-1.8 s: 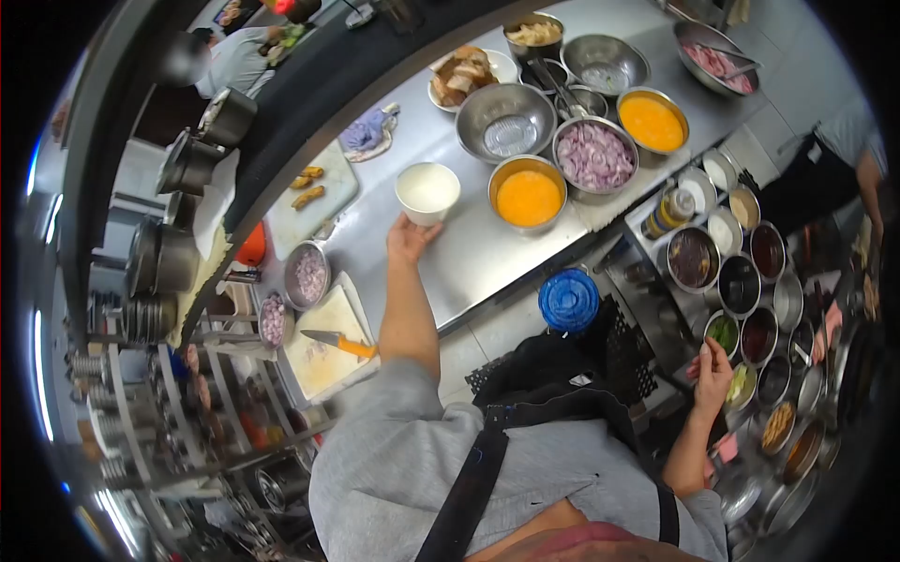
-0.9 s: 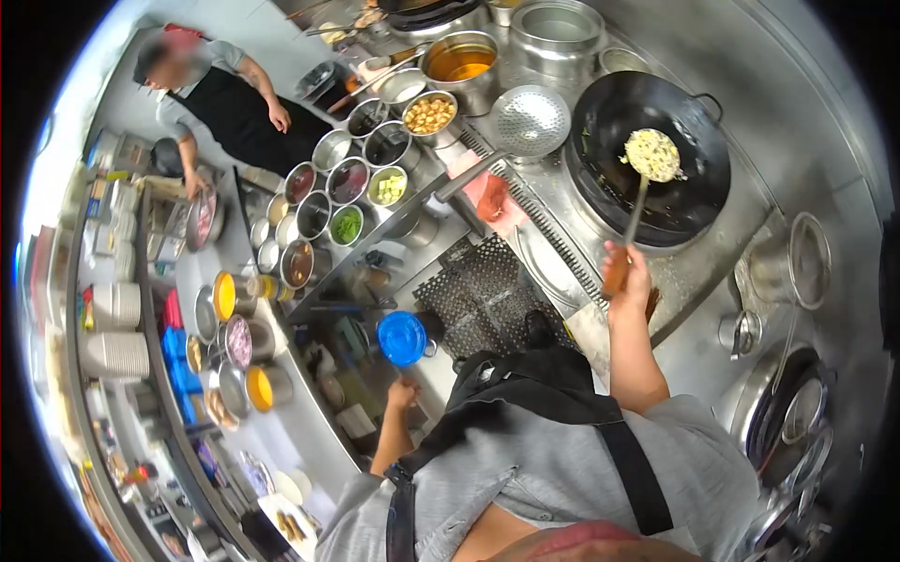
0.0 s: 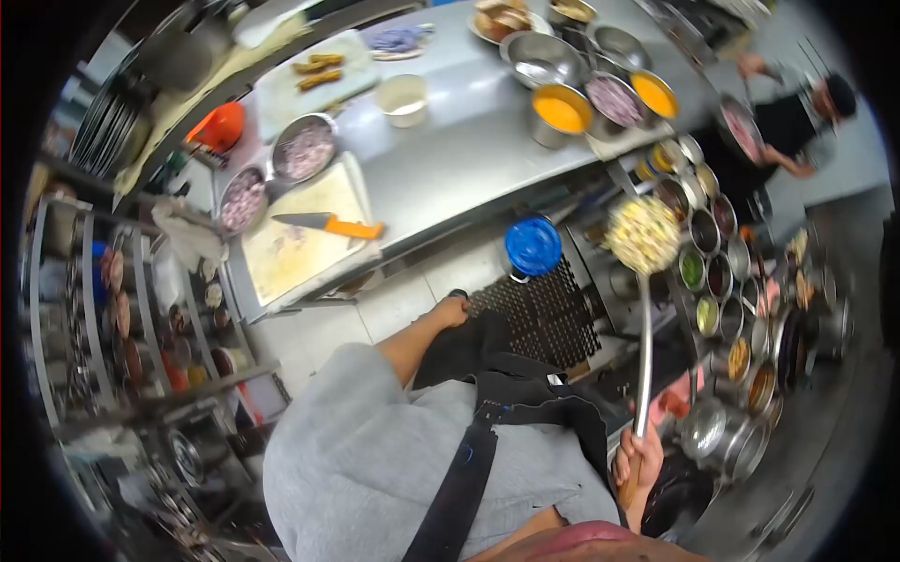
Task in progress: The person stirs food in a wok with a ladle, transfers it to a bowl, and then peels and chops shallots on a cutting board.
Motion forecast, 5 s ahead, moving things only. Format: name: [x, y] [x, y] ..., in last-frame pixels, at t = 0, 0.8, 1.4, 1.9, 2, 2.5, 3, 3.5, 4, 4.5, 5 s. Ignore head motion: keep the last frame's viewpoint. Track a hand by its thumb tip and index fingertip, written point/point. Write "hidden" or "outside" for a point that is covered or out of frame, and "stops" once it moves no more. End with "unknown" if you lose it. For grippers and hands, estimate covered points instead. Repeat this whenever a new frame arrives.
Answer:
long steel ladle with wooden handle: [645, 337] [439, 137] [527, 146] [678, 493] [656, 527] [630, 542] [651, 520] [646, 520] [654, 508] [643, 513] [673, 494]
left hand: [464, 312]/[465, 305] [387, 373]/[386, 372] [386, 345]/[381, 351] [524, 267]/[518, 266] [583, 280]/[576, 280] [592, 335]/[596, 332] [606, 304]/[602, 300] [603, 323]/[600, 322] [676, 401]/[684, 392] [663, 397]/[676, 391] [663, 399]/[675, 391]
right hand: [638, 434]/[635, 401] [465, 204]/[466, 165] [532, 215]/[537, 185] [627, 507]/[641, 505] [620, 522]/[631, 524] [605, 533]/[607, 542] [609, 518]/[614, 527] [601, 531]/[612, 535] [616, 513]/[621, 520] [620, 502]/[618, 509] [651, 493]/[647, 492]

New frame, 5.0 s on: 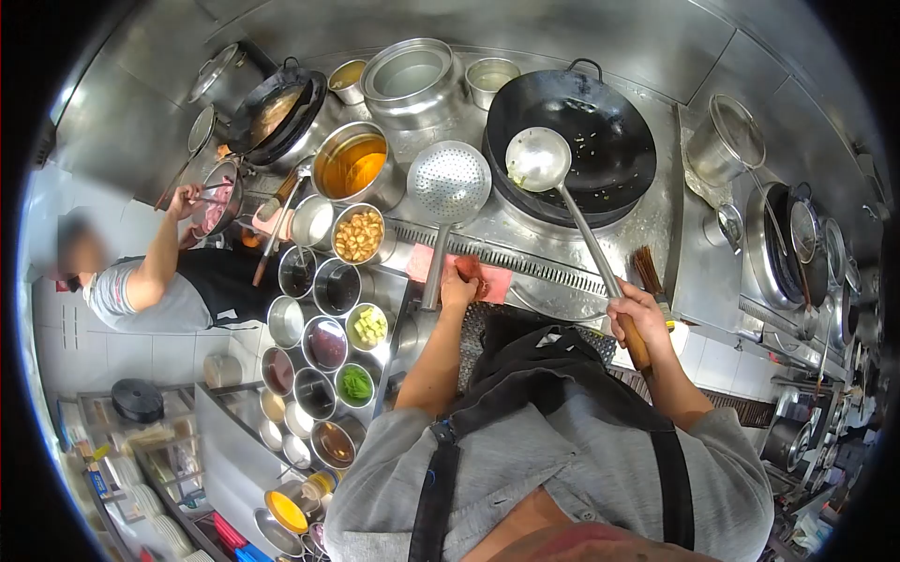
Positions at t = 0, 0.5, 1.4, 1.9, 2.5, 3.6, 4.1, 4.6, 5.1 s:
long steel ladle with wooden handle: [584, 232] [528, 233] outside outside [615, 183] hidden hidden hidden hidden
left hand: [476, 277]/[454, 262] [466, 344]/[451, 337] [613, 493]/[615, 489] [608, 487]/[611, 487] [499, 467]/[498, 467] [589, 481]/[574, 482] [678, 527]/[675, 526] outside outside
right hand: [613, 300]/[606, 276] [599, 284]/[580, 254] outside outside [650, 252]/[644, 216] [600, 474]/[592, 473] outside outside outside

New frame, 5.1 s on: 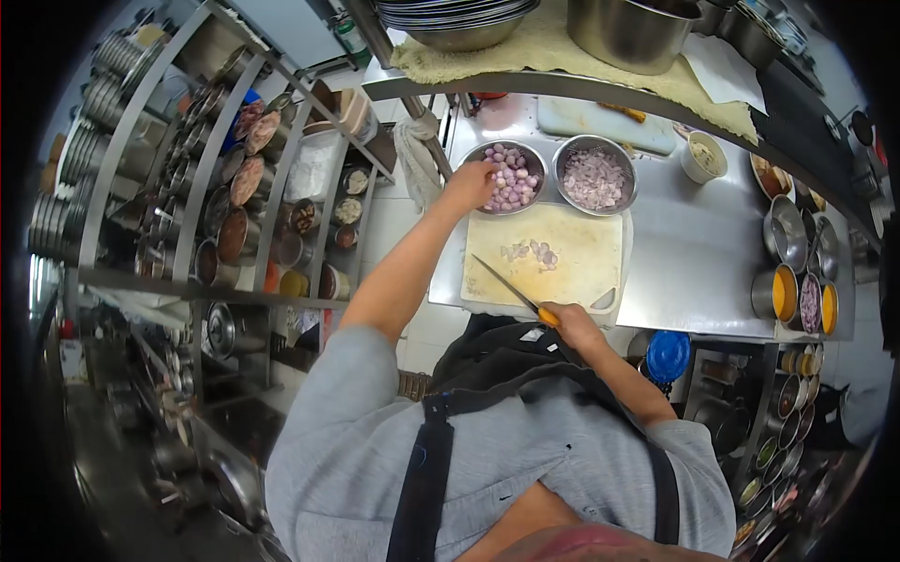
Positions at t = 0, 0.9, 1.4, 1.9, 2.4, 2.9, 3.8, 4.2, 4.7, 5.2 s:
knife with orange handle: [523, 298] [538, 291] [519, 292] [514, 292] [515, 290] [511, 282] [511, 285] [524, 284] [518, 284] [514, 278]
small handful of peeled shallots: [492, 177] [491, 249] [489, 259] [490, 258] [491, 256] stops
left hand: [489, 177]/[494, 165] [493, 252]/[493, 242] [488, 257]/[489, 249] [489, 256]/[490, 252] stops
right hand: [543, 317]/[543, 301] [539, 320]/[550, 306] [529, 320]/[535, 313] [527, 319]/[531, 312] [529, 316]/[532, 308] [525, 308]/[528, 306] [526, 310]/[528, 304] [537, 311]/[541, 307] [532, 311]/[535, 303] [527, 305]/[530, 299]

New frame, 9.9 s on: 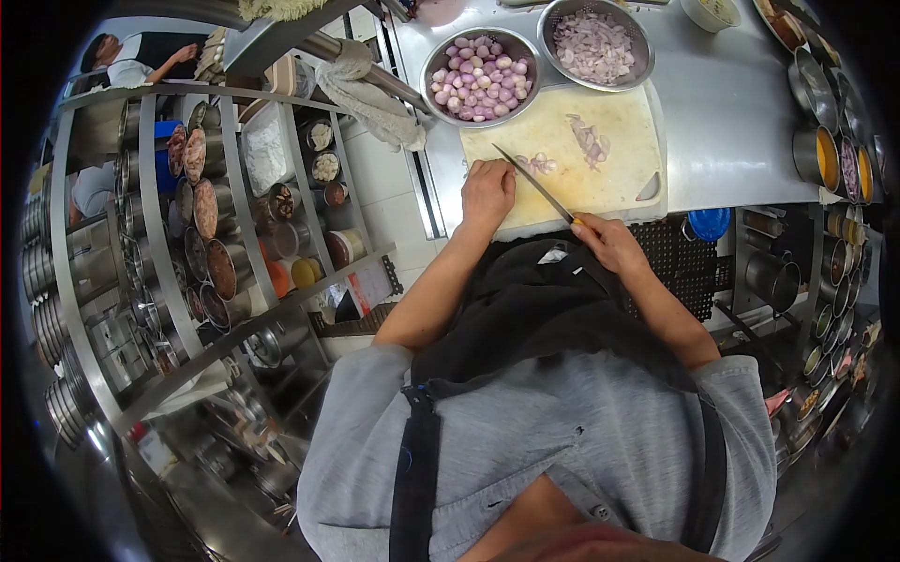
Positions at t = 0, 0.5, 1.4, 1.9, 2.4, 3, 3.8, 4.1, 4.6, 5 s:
knife with orange handle: [543, 191] [535, 186] [586, 167] [586, 167] [586, 167] [586, 167] [586, 167] [576, 159] [551, 199] [584, 166]
left hand: [509, 171]/[510, 168] [510, 171]/[510, 167] [510, 172]/[510, 164] [511, 174]/[507, 171] [511, 172]/[507, 170] [499, 171]/[495, 169] [495, 176]/[492, 170] [472, 101]/[467, 92] [484, 50]/[483, 41] [480, 54]/[479, 44]
right hand: [576, 223]/[575, 216] [568, 216]/[573, 219] [705, 88]/[709, 81] [724, 23]/[720, 31] [707, 21]/[711, 23] outside [602, 56]/[603, 74] [615, 194]/[607, 163] [588, 232]/[585, 214] [604, 212]/[607, 192]

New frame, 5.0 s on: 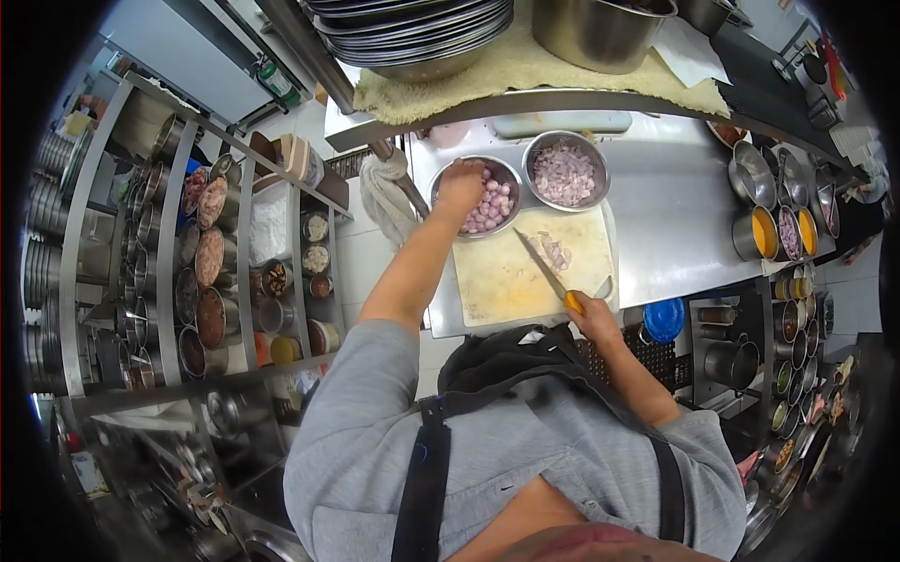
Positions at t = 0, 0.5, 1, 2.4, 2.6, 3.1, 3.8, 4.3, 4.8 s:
knife with orange handle: [550, 274] [537, 288] [533, 281] [523, 300] [516, 294] [509, 288] [515, 292] [515, 293] [528, 286]
small handful of peeled shallots: [482, 174] [475, 182] [483, 281] [482, 273] [484, 272] stops
left hand: [478, 177]/[478, 168] [475, 181]/[473, 179] [490, 288]/[483, 285] [481, 275]/[482, 268] [481, 275]/[482, 268] [481, 274]/[482, 267] [481, 274]/[481, 268] [480, 275]/[479, 268] [486, 274]/[488, 266]
right hand: [565, 308]/[568, 292] [553, 319]/[557, 304] [546, 316]/[553, 300] [545, 321]/[548, 313] [537, 314]/[539, 306] [533, 310]/[535, 304] [539, 312]/[540, 307] [538, 312]/[539, 309] [548, 311]/[549, 307]

